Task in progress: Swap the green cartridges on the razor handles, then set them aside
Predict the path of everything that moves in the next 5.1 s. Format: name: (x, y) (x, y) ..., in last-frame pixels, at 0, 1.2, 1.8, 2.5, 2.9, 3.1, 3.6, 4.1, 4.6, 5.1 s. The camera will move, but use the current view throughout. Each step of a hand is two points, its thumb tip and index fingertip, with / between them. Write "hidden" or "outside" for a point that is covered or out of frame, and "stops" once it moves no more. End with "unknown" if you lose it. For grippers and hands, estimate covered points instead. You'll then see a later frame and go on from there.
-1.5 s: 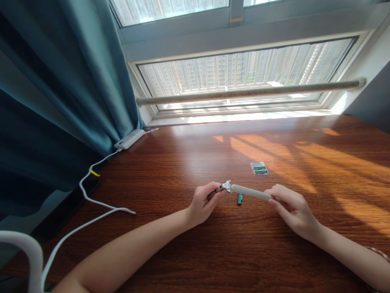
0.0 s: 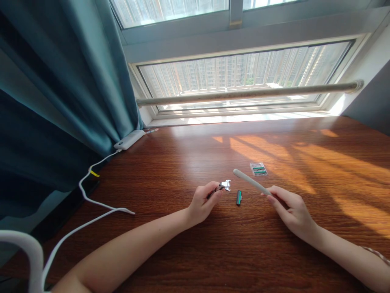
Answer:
black and silver razor handle: (216, 190) (220, 187) (217, 195) stops
white toothbrush: (253, 182) (247, 192) (247, 186) (245, 190) (253, 184) (248, 185) (248, 185) (250, 184) stops
left hand: (220, 192)/(223, 195) (222, 189)/(228, 189) (221, 186)/(230, 188) (219, 183)/(225, 187) (219, 184)/(225, 191) (220, 186)/(227, 193) (221, 188)/(228, 196) (221, 190)/(228, 197) (220, 190)/(222, 192) (221, 191)/(223, 192)

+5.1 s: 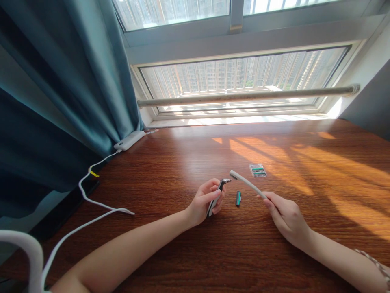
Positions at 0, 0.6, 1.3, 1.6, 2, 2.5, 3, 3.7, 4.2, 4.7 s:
black and silver razor handle: (215, 198) (218, 190) (215, 202) (215, 201) (216, 200) (221, 191) (222, 186) (223, 167) stops
white toothbrush: (250, 184) (251, 184) (245, 190) (247, 185) (255, 176) (260, 178) (260, 179) (261, 177) (248, 180) (240, 174)
left hand: (221, 191)/(223, 192) (221, 193)/(224, 190) (220, 186)/(224, 192) (220, 185)/(224, 191) (220, 183)/(218, 190) (224, 179)/(218, 186) (226, 176)/(220, 176) (241, 210)/(244, 194) (249, 212)/(246, 192) (242, 206)/(240, 183)
right hand: (266, 204)/(257, 200) (266, 204)/(258, 199) (263, 205)/(257, 201) (264, 203)/(258, 200) (269, 192)/(261, 192) (273, 188)/(263, 190) (273, 189)/(266, 194) (273, 187)/(264, 189) (248, 196)/(251, 201) (240, 189)/(243, 197)

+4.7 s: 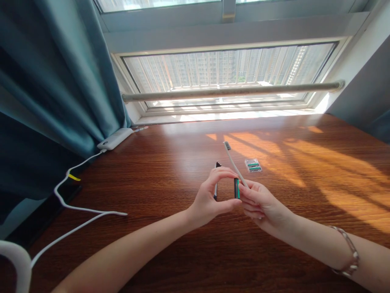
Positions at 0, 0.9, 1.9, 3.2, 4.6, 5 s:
white toothbrush: (238, 171) (254, 192) (252, 180) (254, 181) (249, 183) (250, 181)
green razor cartridge: (237, 189) (231, 181) (229, 181) (232, 184) (228, 181) (229, 179)
left hand: (241, 204)/(239, 180) (234, 195)/(234, 173) (234, 192)/(231, 174) (237, 197)/(229, 180) (232, 191)/(230, 177) (232, 189)/(230, 174)
right hand: (239, 187)/(242, 194) (277, 195)/(268, 179) (273, 193)/(263, 179) (272, 194)/(261, 180) (272, 191)/(262, 178) (271, 190)/(261, 179)

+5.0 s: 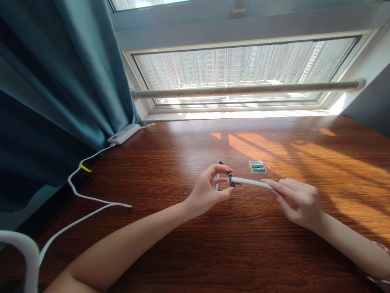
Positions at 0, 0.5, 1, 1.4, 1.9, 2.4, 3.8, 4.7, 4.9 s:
left hand: (234, 190)/(231, 174) (234, 190)/(232, 172) (235, 192)/(234, 175) (235, 192)/(234, 174) (235, 194)/(235, 174) (234, 191)/(234, 167) (235, 193)/(230, 166) (237, 193)/(235, 172) (236, 190)/(236, 177)

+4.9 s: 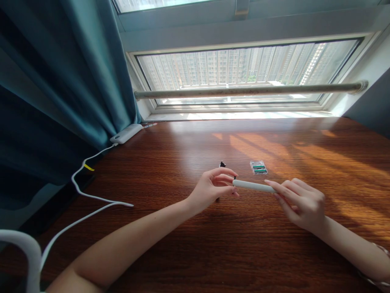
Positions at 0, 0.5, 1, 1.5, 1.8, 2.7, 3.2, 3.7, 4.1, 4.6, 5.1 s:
white toothbrush: (255, 186) (257, 183) (258, 181) (258, 182) (261, 178) (257, 188) (252, 176) (253, 178) (254, 182) stops
green razor cartridge: (235, 180) (233, 181) (234, 184) (233, 182) (233, 182) (244, 197) (243, 194) (243, 193) (235, 185) (236, 183) (230, 182)
left hand: (238, 190)/(237, 177) (237, 190)/(236, 182) (237, 190)/(237, 184) (236, 190)/(237, 182) (237, 190)/(238, 182) (247, 205)/(243, 195) (245, 204)/(244, 198) (245, 201)/(248, 195) (239, 189)/(242, 185) (240, 190)/(240, 184) (236, 186)/(236, 181)
right hand: (277, 194)/(267, 181) (278, 194)/(268, 180) (277, 193)/(267, 180) (278, 195)/(268, 182) (277, 192)/(268, 180) (252, 209)/(252, 205) (246, 196)/(245, 191) (254, 193)/(247, 186) (275, 191)/(265, 181) (275, 190)/(267, 181) (274, 190)/(268, 182)

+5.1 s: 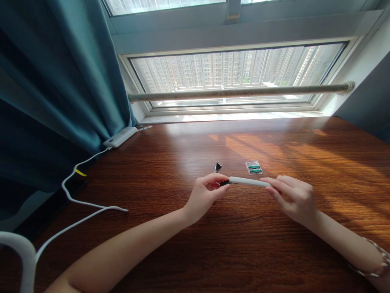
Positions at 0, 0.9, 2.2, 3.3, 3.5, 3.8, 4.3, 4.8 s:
white toothbrush: (250, 181) (247, 184) (253, 177) (255, 200) (259, 207) stops
green razor cartridge: (225, 183) (226, 180) (226, 180) (237, 190) (248, 196) (258, 213) (268, 162) (264, 169)
clear plastic case of green cartridges: (254, 168) (254, 168) (254, 168) (254, 168) (254, 168) (254, 168) (255, 167) (259, 177)
left hand: (230, 187)/(230, 182) (231, 188)/(227, 185) (230, 185)/(226, 181) (234, 187)/(238, 191) (244, 191)/(246, 197) (255, 207)/(256, 213) (260, 179)/(254, 163) (272, 187)/(257, 171)
right hand: (268, 190)/(262, 182) (266, 190)/(260, 185) (268, 187)/(262, 180) (254, 204)/(247, 196) (255, 213)/(245, 194) (264, 227)/(247, 200) (268, 168)/(267, 159) (263, 177)/(262, 165)

